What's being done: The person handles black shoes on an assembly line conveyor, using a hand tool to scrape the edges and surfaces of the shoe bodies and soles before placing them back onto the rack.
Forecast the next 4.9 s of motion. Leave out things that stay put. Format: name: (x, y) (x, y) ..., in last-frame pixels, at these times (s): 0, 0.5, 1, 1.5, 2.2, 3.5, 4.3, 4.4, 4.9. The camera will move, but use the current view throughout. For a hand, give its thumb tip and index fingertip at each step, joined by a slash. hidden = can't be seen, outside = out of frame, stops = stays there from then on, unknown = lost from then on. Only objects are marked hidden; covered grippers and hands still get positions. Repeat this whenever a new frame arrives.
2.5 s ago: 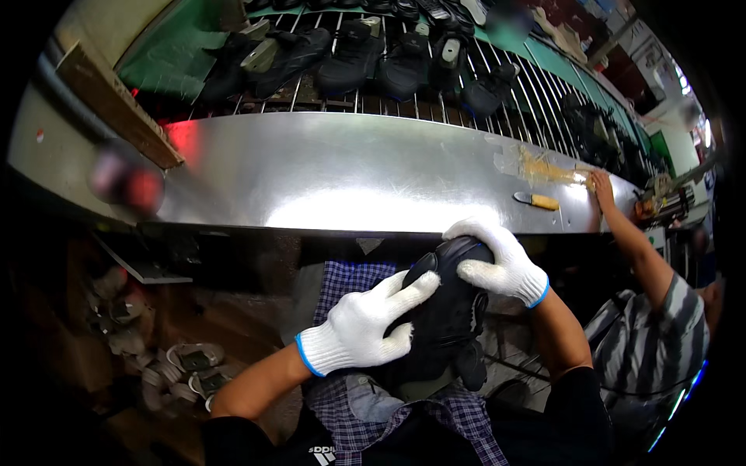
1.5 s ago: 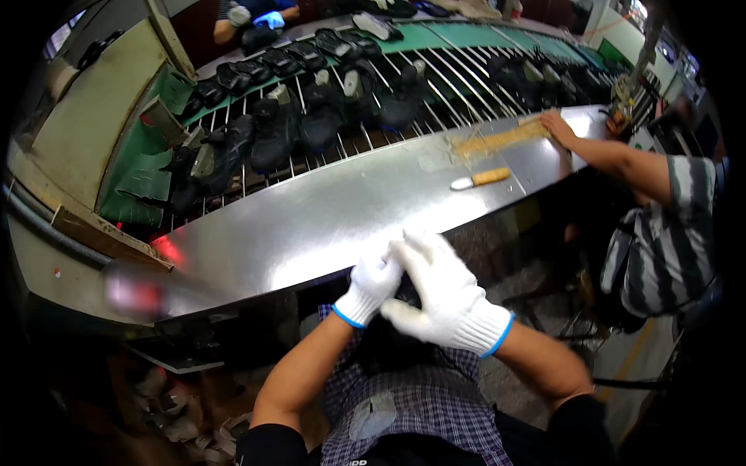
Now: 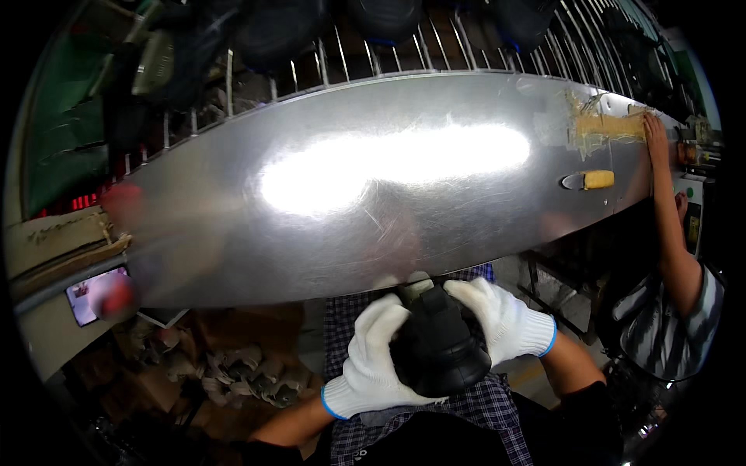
black sneaker with sole: (438, 340) (465, 383) (508, 244) (466, 212) (311, 240) (333, 214) (326, 198) (292, 201) (551, 158)
wooden-handled knife: (589, 181) (589, 181) (589, 181) (547, 220) (389, 325) (420, 273) (587, 216) stops
left hand: (456, 373)/(407, 312) (431, 464)/(400, 407) (564, 330)/(597, 261) (518, 342)/(564, 364) (326, 298)/(211, 276) (343, 256)/(275, 153) (341, 262)/(251, 232) (287, 261)/(228, 239) (553, 272)/(566, 210)
right hand: (452, 369)/(446, 289) (465, 317)/(423, 269) (610, 232)/(654, 159) (579, 139)/(551, 102) (421, 305)/(394, 280) (427, 247)/(441, 212) (422, 143)/(406, 81) (395, 173)/(387, 90) (603, 123)/(604, 55)

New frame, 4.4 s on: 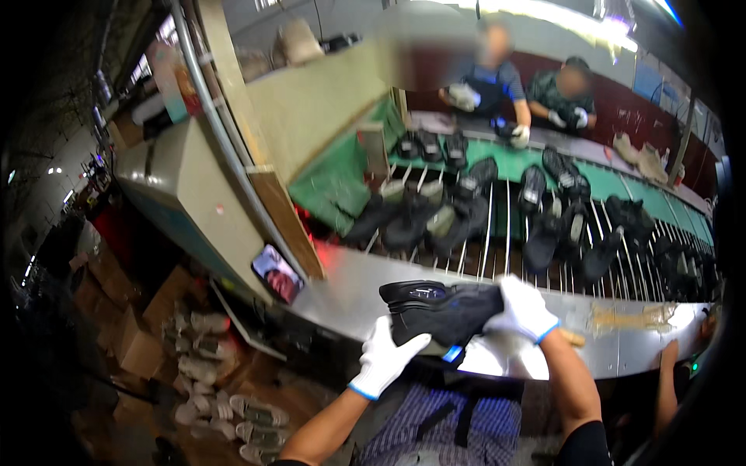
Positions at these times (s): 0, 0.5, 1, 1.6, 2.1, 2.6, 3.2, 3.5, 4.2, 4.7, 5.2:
black sneaker with sole: (441, 315) (549, 285) (508, 347) (503, 344) (502, 324) (509, 319) (502, 325) (496, 328) (475, 331) (441, 380) (441, 400)
wooden-handled knife: (568, 337) (568, 337) (568, 337) (581, 336) (539, 335) (490, 337) (509, 348) (520, 334) (551, 353) (563, 339) (563, 339)
left hand: (422, 339)/(392, 317) (544, 336)/(534, 287) (514, 407)/(534, 396) (477, 352)/(489, 304) (489, 341)/(491, 295) (473, 337)/(488, 296) (479, 341)/(492, 294) (510, 343)/(517, 286) (426, 301)/(422, 278) (464, 304)/(452, 311) (464, 327)/(460, 333)
right hand: (488, 321)/(498, 284) (561, 281)/(574, 262) (547, 362)/(552, 351) (588, 356)/(592, 337) (533, 351)/(536, 345) (484, 354)/(502, 347) (505, 357)/(513, 360) (516, 338)/(510, 346) (544, 361)/(557, 357) (473, 405)/(481, 392) (459, 392)/(468, 373)

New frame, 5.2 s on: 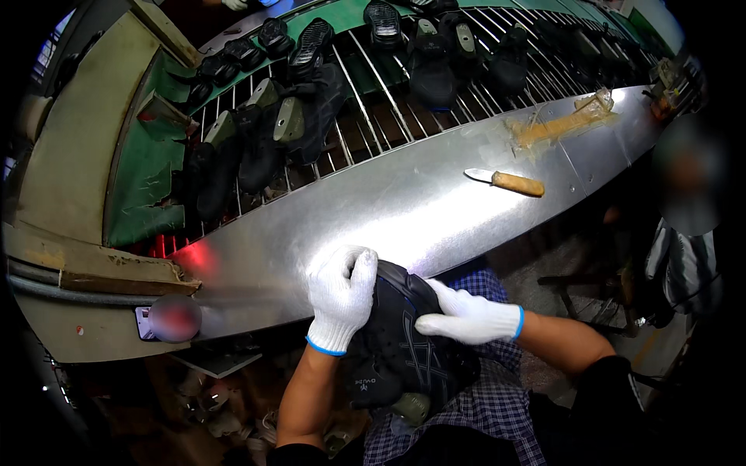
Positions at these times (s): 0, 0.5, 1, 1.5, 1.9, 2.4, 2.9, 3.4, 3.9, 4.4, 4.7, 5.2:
black sneaker with sole: (402, 344) (399, 347) (415, 326) (423, 297) (578, 70) (596, 84) (615, 100) (631, 117) (631, 117) (631, 117) hidden hidden
black shoe upper on a last: (431, 70) (431, 70) (431, 70) (431, 70) (431, 70) (431, 70) (431, 70) (431, 70) (441, 56) (433, 56) (442, 284) (518, 309)
black rubber sole: (310, 47) (310, 47) (310, 47) (310, 47) (310, 47) (319, 45) (285, 90) (248, 285) (242, 289) stops
black rubber sole: (384, 24) (384, 24) (384, 24) (384, 24) (384, 24) (376, 14) (376, 54) (356, 244) (336, 242) (332, 239) (302, 306) (302, 306)
left hand: (364, 250)/(368, 253) (329, 257)/(348, 262) (433, 391)/(440, 363) (400, 379)/(399, 366) (283, 135)/(261, 100) (324, 70)/(322, 68) (337, 129)/(269, 96) (340, 326)/(304, 313) (346, 291)/(327, 274) (379, 281)/(351, 252) (387, 250)/(417, 210) (505, 390)/(501, 260)
right hand: (415, 326)/(414, 282) (451, 349)/(429, 318) (468, 346)/(433, 341) (461, 280)/(431, 269) (602, 69)/(586, 69) (419, 54)/(407, 30) (417, 83)/(412, 51) (412, 231)/(399, 192) (429, 78)/(473, 62) (470, 76)/(460, 40) (515, 332)/(471, 368) (526, 244)/(476, 225)

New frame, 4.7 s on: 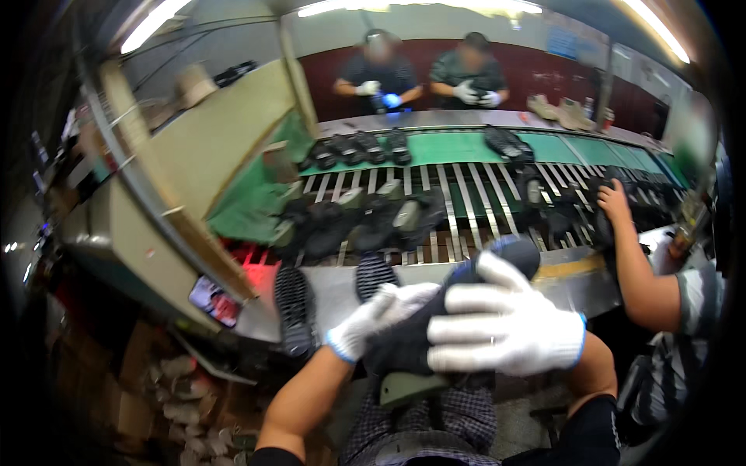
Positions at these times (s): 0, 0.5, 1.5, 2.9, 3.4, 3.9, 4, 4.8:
black shoe upper on a last: (443, 326) (491, 373) (469, 411) (385, 408) (382, 419) (383, 413) (381, 414) (374, 418)
black rubber sole: (375, 280) (375, 280) (435, 361) (404, 363) (396, 380) (403, 364) (400, 366) (391, 383)
left hand: (419, 300)/(443, 291) (464, 414)/(482, 325) (435, 368)/(441, 341) (368, 366)/(364, 345) (365, 380)/(357, 353) (365, 371)/(366, 347) (364, 370)/(365, 349) (340, 364)/(353, 366)
right hand: (477, 353)/(445, 354) (508, 336)/(479, 321) (496, 388)/(459, 393) (417, 421)/(422, 393) (378, 371)/(375, 356) (404, 374)/(397, 350) (404, 376)/(392, 353) (403, 430)/(392, 397)

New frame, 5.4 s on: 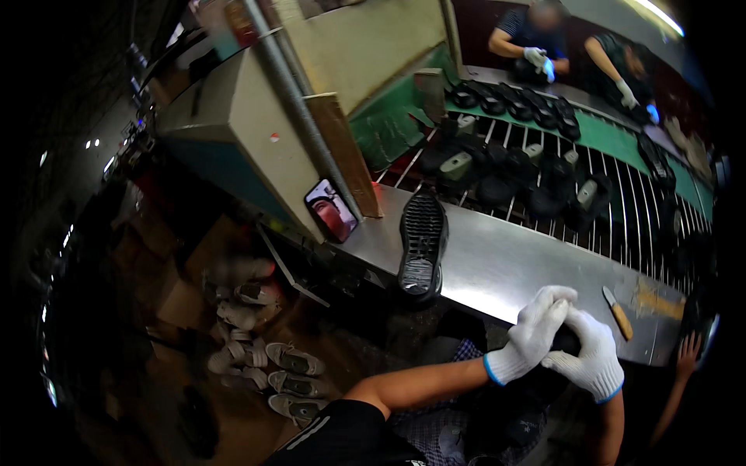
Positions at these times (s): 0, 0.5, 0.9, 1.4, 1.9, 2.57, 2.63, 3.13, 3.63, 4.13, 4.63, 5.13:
black shoe upper on a last: (548, 367) (519, 404) (535, 404) (531, 404) (531, 404) (529, 404) (531, 403) (527, 379) (522, 388) (517, 391) (517, 378) (515, 386)
black rubber sole: (508, 358) (530, 357) (550, 358) (559, 355) (537, 371) (540, 362) (543, 361) (540, 393) (531, 396) (522, 399) (512, 402) (506, 404)
left hand: (556, 309)/(567, 299) (511, 374)/(526, 362) (540, 367)/(549, 336) (564, 344)/(563, 340) (496, 403)/(529, 363) (503, 402)/(534, 365) (492, 406)/(523, 372) (521, 299)/(537, 309) (548, 329)/(547, 344) (519, 392)/(540, 367) (504, 418)/(514, 378) (499, 414)/(504, 380)
right hand: (543, 365)/(565, 304) (573, 353)/(565, 322) (567, 380)/(571, 341) (559, 384)/(570, 339) (557, 399)/(562, 349) (557, 385)/(576, 333) (562, 382)/(589, 332) (524, 422)/(544, 386) (516, 421)/(537, 388) (509, 409)/(525, 391) (493, 430)/(533, 386) (497, 430)/(528, 391)

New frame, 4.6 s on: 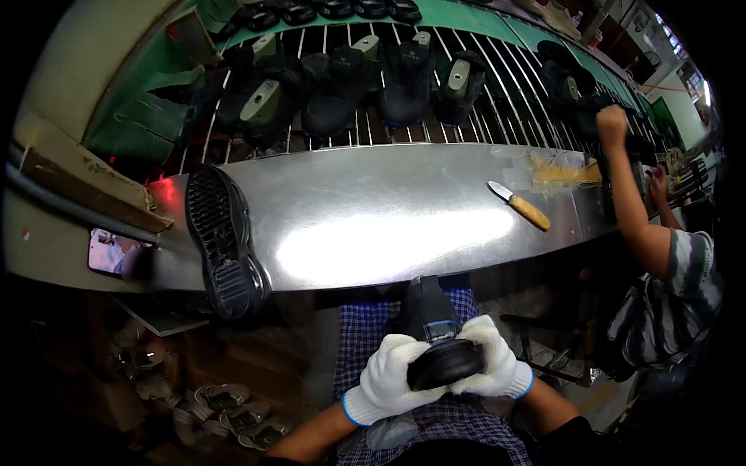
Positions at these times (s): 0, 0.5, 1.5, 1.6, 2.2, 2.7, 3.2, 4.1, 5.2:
wooden-handled knife: (520, 206) (520, 206) (520, 206) (520, 206) (520, 206) (517, 186) (473, 204) (438, 247) (421, 248)
black shoe upper on a last: (434, 336) (437, 343) (488, 235) (487, 224) (485, 244) (334, 237) (422, 217) (412, 208) (403, 212)
black rubber sole: (445, 365) (439, 372) (522, 178) (523, 170) (497, 213) (332, 200) (420, 176) (413, 170) (395, 184)
left hand: (447, 380)/(430, 345) (438, 385)/(420, 348) (493, 310)/(452, 257) (502, 298)/(473, 245) (520, 311)/(560, 283) (317, 288)/(268, 268) (399, 276)/(370, 187) (395, 261)/(368, 168) (385, 269)/(311, 196)
right hand: (443, 397)/(459, 337) (447, 402)/(458, 343) (553, 228)/(557, 161) (550, 223)/(562, 162) (542, 231)/(527, 219) (527, 203)/(527, 187) (478, 227)/(485, 204) (452, 259)/(463, 242) (428, 274)/(442, 250)

